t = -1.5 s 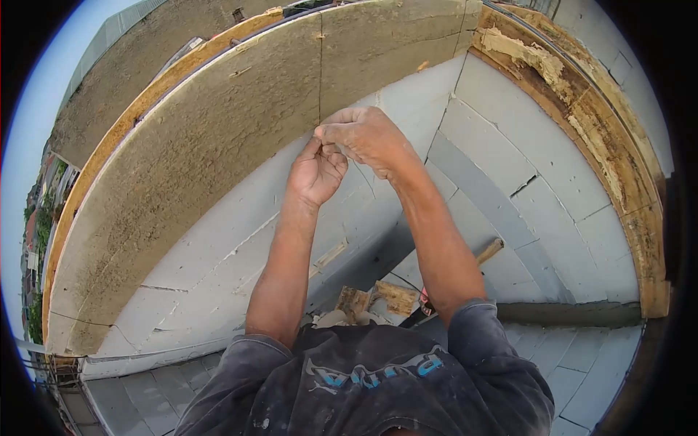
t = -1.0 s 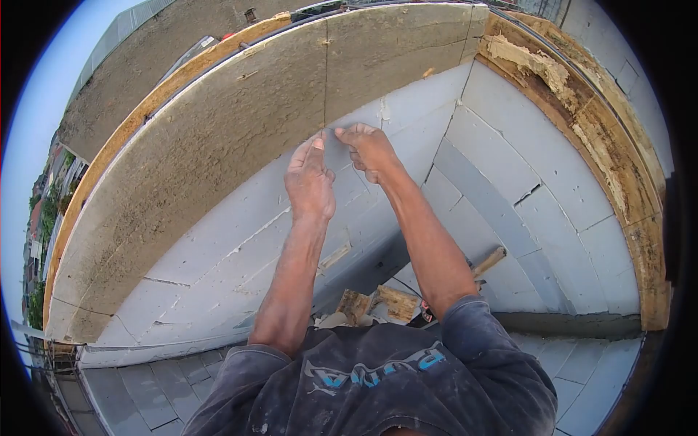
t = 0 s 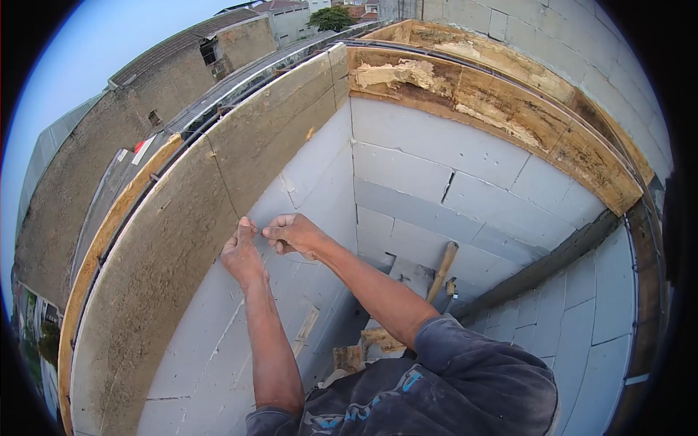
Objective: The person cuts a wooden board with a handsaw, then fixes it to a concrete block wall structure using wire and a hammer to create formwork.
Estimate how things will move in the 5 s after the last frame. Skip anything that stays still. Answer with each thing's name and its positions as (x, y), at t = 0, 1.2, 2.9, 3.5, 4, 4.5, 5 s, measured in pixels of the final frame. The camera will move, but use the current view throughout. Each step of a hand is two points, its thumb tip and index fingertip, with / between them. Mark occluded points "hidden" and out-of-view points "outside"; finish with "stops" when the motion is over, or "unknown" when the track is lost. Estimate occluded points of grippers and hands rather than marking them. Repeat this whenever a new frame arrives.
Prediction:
long wooden board: (348, 359) (348, 359) (348, 359) (348, 359) (348, 359) (348, 367) (303, 387)
left hand: (244, 219)/(249, 223) (228, 295)/(245, 291) unknown
right hand: (262, 232)/(267, 239) (251, 221)/(254, 232) unknown

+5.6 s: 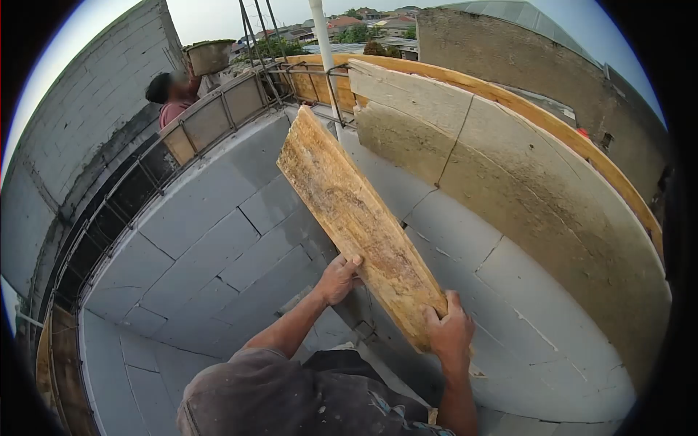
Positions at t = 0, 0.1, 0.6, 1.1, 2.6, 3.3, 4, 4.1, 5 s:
long wooden board: (360, 223) (354, 204) (343, 134) (346, 134) (390, 373) (407, 384) stops
short wooden board: (421, 430) (421, 430) (421, 430) (421, 430) (422, 424) (433, 399) (358, 240) (341, 203) (399, 313)
left hand: (355, 252)/(364, 246) (355, 231)/(369, 224) (326, 145)/(353, 144) (325, 145)/(358, 148) (388, 372)/(386, 366) (421, 384)/(411, 379) (345, 245)/(351, 249) (332, 213)/(340, 216) (374, 307)/(367, 314)
right hand: (428, 310)/(445, 297) (424, 279)/(443, 263) (425, 171)/(439, 153) (418, 177)/(427, 159) (415, 428)/outside (423, 415)/(416, 415) (379, 286)/(390, 278) (364, 247)/(376, 238) (401, 333)/(410, 330)

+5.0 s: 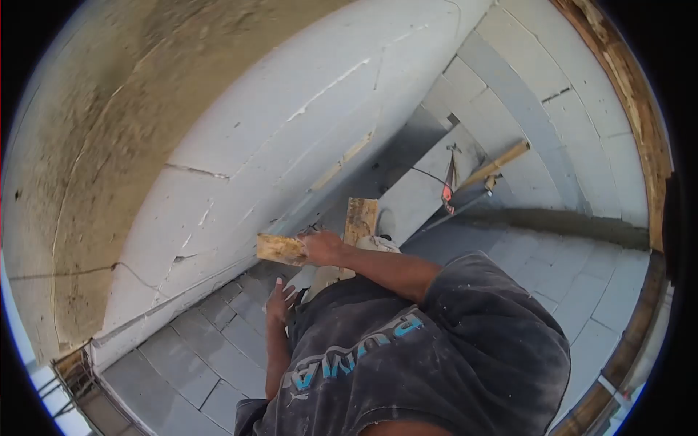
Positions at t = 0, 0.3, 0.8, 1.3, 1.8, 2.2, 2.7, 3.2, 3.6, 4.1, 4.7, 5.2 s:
long wooden board: (361, 221) (361, 221) (361, 221) (377, 206) (364, 214) (360, 202) (343, 207) (281, 258) (238, 417) outside outside outside
short wooden board: (284, 250) (406, 213) (413, 186) (413, 186) (413, 186) (413, 186) (413, 186) (413, 186) hidden hidden hidden hidden
handsaw with orange handle: (448, 186) (448, 186) (448, 186) (448, 186) (437, 188) (441, 191) (433, 178) (387, 190) (362, 207) (323, 239) (330, 230) (336, 233)
left hand: (276, 280)/(284, 281) (330, 252)/(325, 256) (351, 220)/(339, 223) (350, 215)/(344, 213) (342, 224)/(332, 220) (340, 221)/(324, 216) (305, 244)/(297, 251) (243, 322)/(250, 311) (235, 387)/(233, 357) (287, 387)/(278, 369) outside outside
right hand: (308, 253)/(305, 241) (410, 222)/(417, 221) (412, 218)/(409, 219) (438, 208)/(442, 208) (432, 203)/(437, 201) (438, 209)/(444, 205) (444, 193)/(449, 190) (386, 207)/(386, 212) (360, 228)/(366, 235) (320, 258)/(328, 262) (331, 241)/(337, 238) (332, 246)/(340, 243)

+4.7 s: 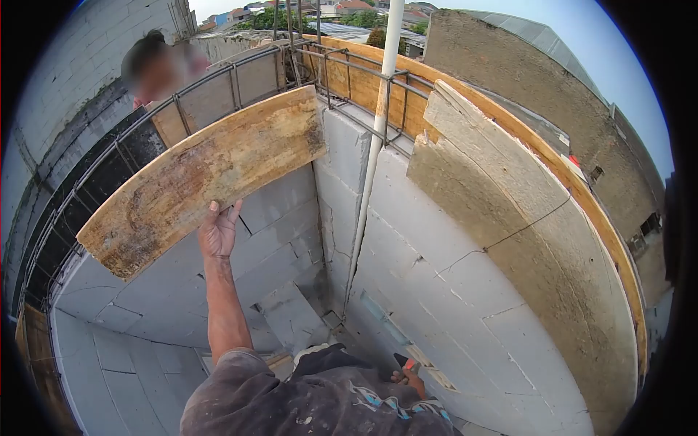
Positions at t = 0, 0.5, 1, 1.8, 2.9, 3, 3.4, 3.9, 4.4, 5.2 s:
long wooden board: (202, 169) (192, 140) (193, 135) (410, 189) (420, 137) (423, 138) (412, 132) (425, 142) (437, 145) (431, 149)
handsaw with orange handle: (406, 363) (404, 368) (399, 367) (413, 381) (409, 382) (410, 385) (408, 381) (410, 360) (403, 378) (459, 331)
left hand: (214, 206)/(214, 195) (209, 161)/(205, 149) (207, 166)/(206, 153) (382, 223)/(405, 204) (372, 147)/(392, 143) (374, 145)/(391, 142) (374, 140)/(392, 139) (375, 138)/(391, 138) (375, 144)/(393, 143) (379, 144)/(397, 153)
right hand: (405, 367)/(403, 370) (402, 369)/(399, 373) (397, 370)/(394, 374) (407, 386)/(403, 388) (402, 389)/(401, 393) (400, 393)/(403, 395) (397, 391)/(406, 390) (396, 391)/(402, 391) (404, 410)/(413, 404) (437, 430)/(451, 427)

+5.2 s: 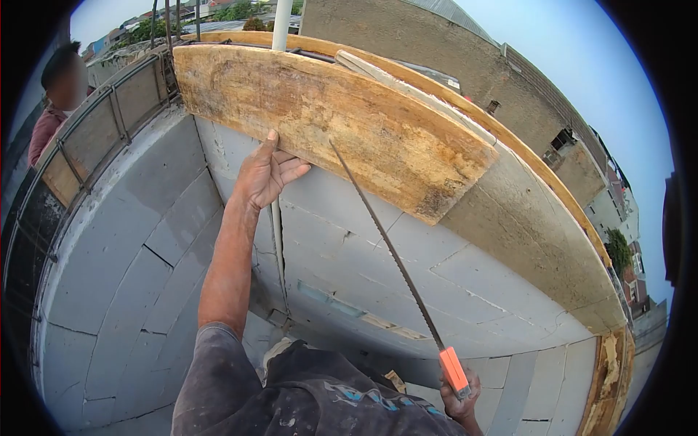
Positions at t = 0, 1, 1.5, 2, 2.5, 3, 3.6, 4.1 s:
long wooden board: (333, 122) (289, 103) (311, 114) (315, 117) (319, 118) (318, 117) (321, 118) (324, 123)
handsaw with orange handle: (412, 289) (379, 175) (354, 236) (342, 238) (325, 244) (325, 255) (320, 287) (320, 294)
right hand: (439, 384)/(451, 376) (302, 296)/(321, 279) (311, 326)/(332, 311) (301, 322)/(327, 309) (287, 316)/(311, 303) (293, 323)/(312, 311) (299, 341)/(316, 332) (306, 345)/(322, 333)

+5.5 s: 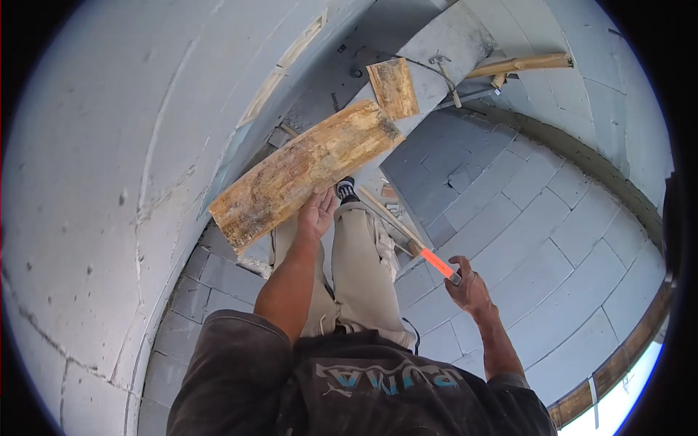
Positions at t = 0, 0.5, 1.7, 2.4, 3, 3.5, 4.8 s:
long wooden board: (305, 172) (321, 154) (298, 143) (301, 140) stops
handsaw with orange handle: (412, 239) (368, 196) (327, 164) (319, 144) (304, 123) (302, 121) (317, 152)
left hand: (313, 194)/(317, 190) (321, 170)/(325, 172) (294, 126)/(285, 127) (295, 122)/(285, 131) (298, 129)/(284, 130) (294, 146)/(283, 130) (294, 144)/(283, 130)
right hand: (446, 285)/(450, 267) (397, 246)/(401, 232) (348, 207)/(354, 193) (333, 180)/(339, 168) (313, 150)/(320, 146) (315, 150)/(317, 146) (330, 183)/(334, 178)

